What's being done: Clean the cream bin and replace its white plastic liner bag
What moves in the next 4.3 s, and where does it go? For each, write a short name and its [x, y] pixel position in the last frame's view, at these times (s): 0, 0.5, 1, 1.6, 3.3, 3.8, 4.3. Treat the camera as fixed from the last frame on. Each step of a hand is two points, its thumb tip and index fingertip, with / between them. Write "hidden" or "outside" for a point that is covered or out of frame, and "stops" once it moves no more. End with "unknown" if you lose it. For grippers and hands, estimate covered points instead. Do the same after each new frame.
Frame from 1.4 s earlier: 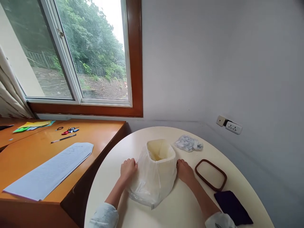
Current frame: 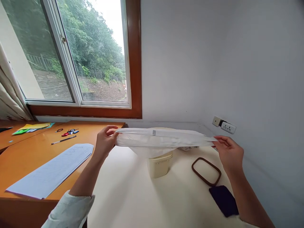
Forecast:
white plastic liner bag: [161, 141] [163, 170] [157, 180] [172, 189] [159, 191] [137, 183] [123, 178]
left hand: [121, 131]/[119, 129] [155, 198]/[163, 175] [151, 187]/[152, 192] [152, 203]/[159, 212] [129, 196]/[137, 180] unknown
right hand: [213, 141]/[214, 138] [158, 219]/[151, 216] [185, 180]/[185, 185] [206, 166]/[202, 164] [219, 177]/[222, 177] [208, 181]/[210, 183] [197, 185]/[198, 188]

